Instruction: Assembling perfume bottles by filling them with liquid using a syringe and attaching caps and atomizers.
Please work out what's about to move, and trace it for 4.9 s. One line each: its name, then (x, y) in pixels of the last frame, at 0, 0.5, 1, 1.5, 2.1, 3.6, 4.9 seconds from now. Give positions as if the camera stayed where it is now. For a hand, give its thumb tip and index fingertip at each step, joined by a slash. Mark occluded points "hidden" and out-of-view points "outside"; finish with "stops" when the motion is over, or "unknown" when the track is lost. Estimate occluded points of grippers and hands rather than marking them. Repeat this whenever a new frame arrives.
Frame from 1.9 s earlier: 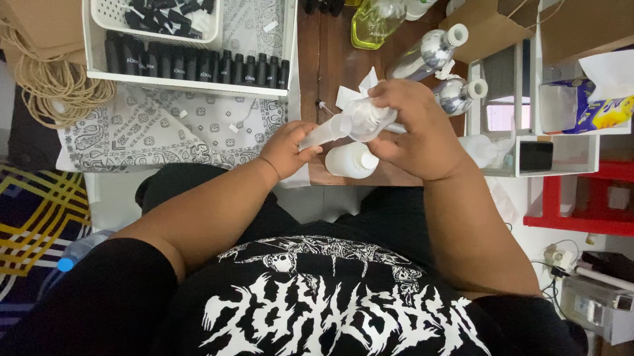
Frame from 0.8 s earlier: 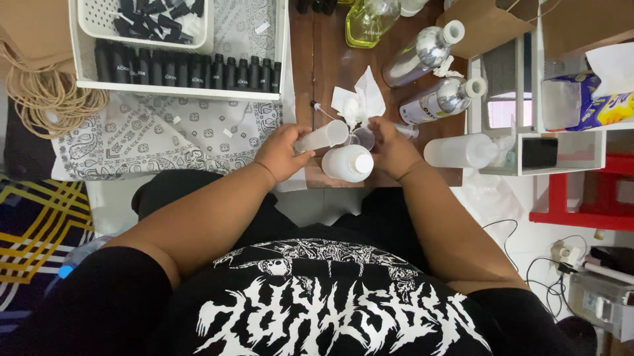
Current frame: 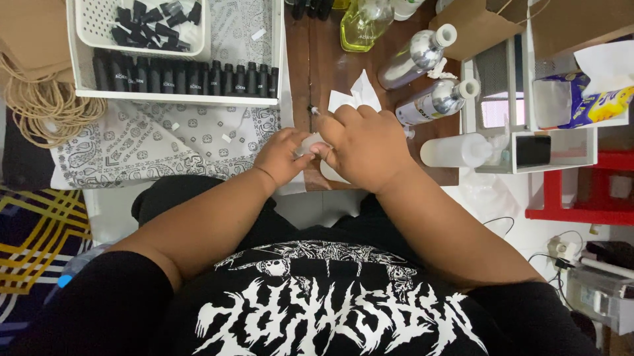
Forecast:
translucent graduated cylinder: (311, 144) (376, 98) hidden hidden outside (447, 9) (447, 9)
white capped plastic bottle: (332, 172) (332, 172) (332, 172) (332, 172) (332, 172) (332, 172) (327, 76)
left hand: (312, 157)/(310, 135) (300, 158)/(299, 120) (306, 159)/(305, 136) (307, 157)/(307, 142) (304, 157)/(306, 145) (302, 148)/(308, 141) (335, 99)/(304, 56)
right hand: (319, 146)/(326, 124) (440, 65)/(443, 58) unknown

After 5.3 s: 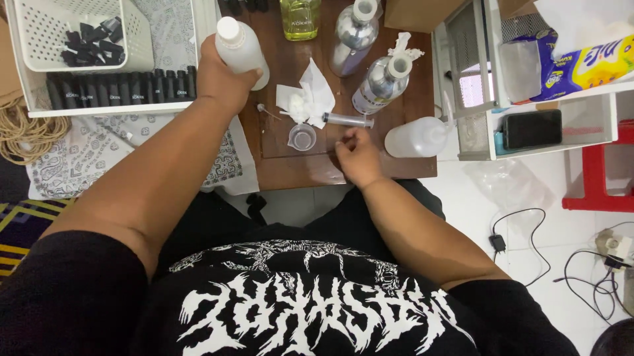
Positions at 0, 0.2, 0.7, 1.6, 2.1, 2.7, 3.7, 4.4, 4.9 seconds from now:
aluminium bottle with white label: (381, 85) (381, 85) (381, 85) (376, 90) (357, 77) (254, 162) (254, 160) (254, 158) (254, 152)
white bottle stopper: (400, 65) (400, 65) (400, 65) (391, 63) (385, 62) (251, 158) (249, 154) stops
left hand: (260, 71)/(226, 38) (257, 77)/(220, 40) (220, 155)/(212, 139) (222, 176)/(223, 171) (223, 178)/(222, 170) (226, 184)/(226, 171) (230, 192)/(238, 171) (228, 199)/(242, 172) (232, 204)/(248, 172)
right hand: (339, 143)/(347, 137) (339, 141)/(353, 119) (337, 141)/(353, 124) (382, 66)/(395, 58) (362, 52)/(395, 63) (236, 163)/(248, 144) (240, 166)/(253, 142) (238, 166)/(250, 141) (243, 161)/(252, 138)

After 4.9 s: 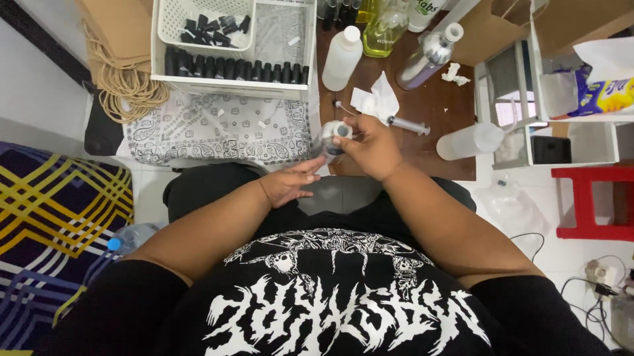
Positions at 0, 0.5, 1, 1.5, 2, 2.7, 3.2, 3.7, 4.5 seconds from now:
white bottle stopper: (343, 130) (336, 129) (337, 128) (336, 130) hidden hidden hidden hidden (391, 105)
left hand: (314, 178)/(323, 156) (335, 168)/(327, 119) (335, 158)/(334, 114) (341, 161)/(333, 122) (325, 170)/(338, 130) (325, 164)/(335, 125) (349, 142)/(348, 135) (325, 163)/(331, 140) (330, 168)/(329, 129)
right hand: (335, 139)/(344, 122) (331, 137)/(339, 121) (331, 140)/(332, 120) (325, 134)/(346, 128) (330, 150)/(328, 130) (335, 147)/(325, 131) (334, 143)/(329, 128) (339, 144)/(330, 134) (390, 110)/(395, 115)

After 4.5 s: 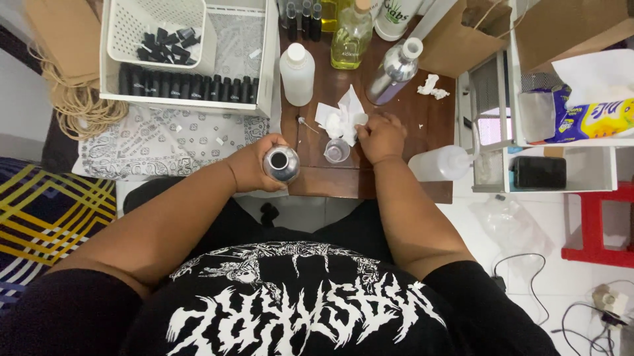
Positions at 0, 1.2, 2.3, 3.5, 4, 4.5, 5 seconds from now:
large clear plastic syringe: hidden (368, 174) (294, 169) (291, 169) (294, 170) (296, 161) (304, 158)
left hand: (283, 190)/(285, 148) (279, 194)/(278, 131) (299, 178)/(306, 154) (297, 170)/(300, 172) (306, 183)/(296, 170) (311, 183)/(298, 174) (306, 172)/(295, 149)
right hand: (358, 125)/(365, 130) (383, 191)/(383, 162) (288, 176)/(284, 148) (279, 172)/(286, 162) (284, 177)/(295, 171) (285, 167)/(292, 152) (331, 154)/(305, 140)

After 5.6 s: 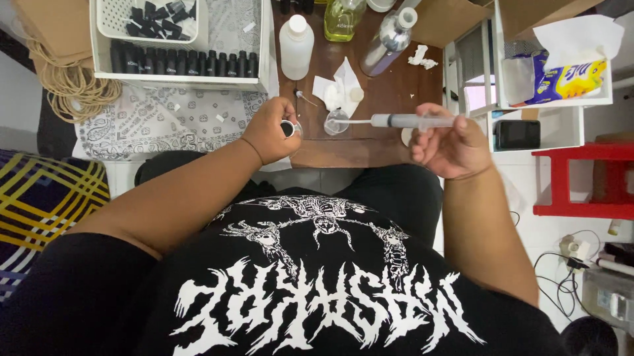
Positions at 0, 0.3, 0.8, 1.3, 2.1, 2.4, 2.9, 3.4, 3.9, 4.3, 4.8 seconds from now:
aluminium bottle with white label: (290, 130) (289, 129) (289, 130) (289, 130) (289, 128) (288, 128) (290, 132) (291, 135) (293, 139) (294, 142) (291, 129)
large clear plastic syringe: (408, 121) (399, 121) (382, 124) (379, 125) (373, 119) (332, 116) (298, 127) (302, 137) (304, 143) (305, 148) (308, 123)
left hand: (298, 135)/(291, 117) (295, 137)/(290, 121) (296, 135)/(290, 122) (297, 135)/(291, 122) (301, 142)/(292, 112) (302, 146)/(290, 103) (309, 149)/(308, 127) (306, 147)/(295, 134) (308, 165)/(294, 144) (312, 166)/(303, 140) (301, 135)/(295, 124)
right hand: (461, 119)/(420, 106) (437, 120)/(407, 109) (410, 126)/(393, 113) (396, 128)/(390, 116) (404, 120)/(392, 105) (348, 115)/(340, 103) (290, 134)/(285, 120) (291, 139)/(294, 136) (296, 150)/(298, 145) (298, 156)/(297, 149) (321, 113)/(301, 117)

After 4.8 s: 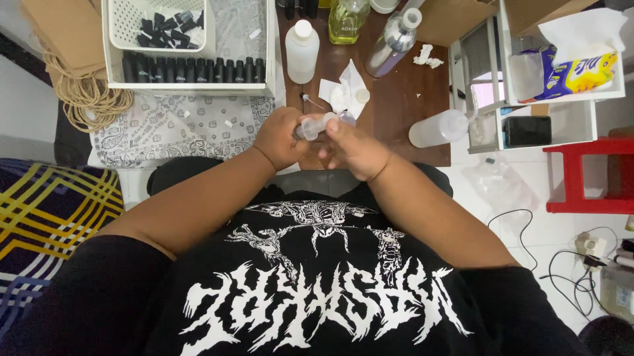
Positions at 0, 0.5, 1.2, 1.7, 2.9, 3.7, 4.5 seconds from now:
large clear plastic syringe: (315, 127) (419, 101) (394, 112) (386, 115) (382, 124) (304, 133) (387, 115)
right hand: (329, 116)/(308, 121) (503, 90)/(420, 93) (424, 105)/(395, 101) (409, 104)/(395, 104) (434, 115)/(415, 113) (307, 139)/(301, 131) (400, 114)/(402, 115)

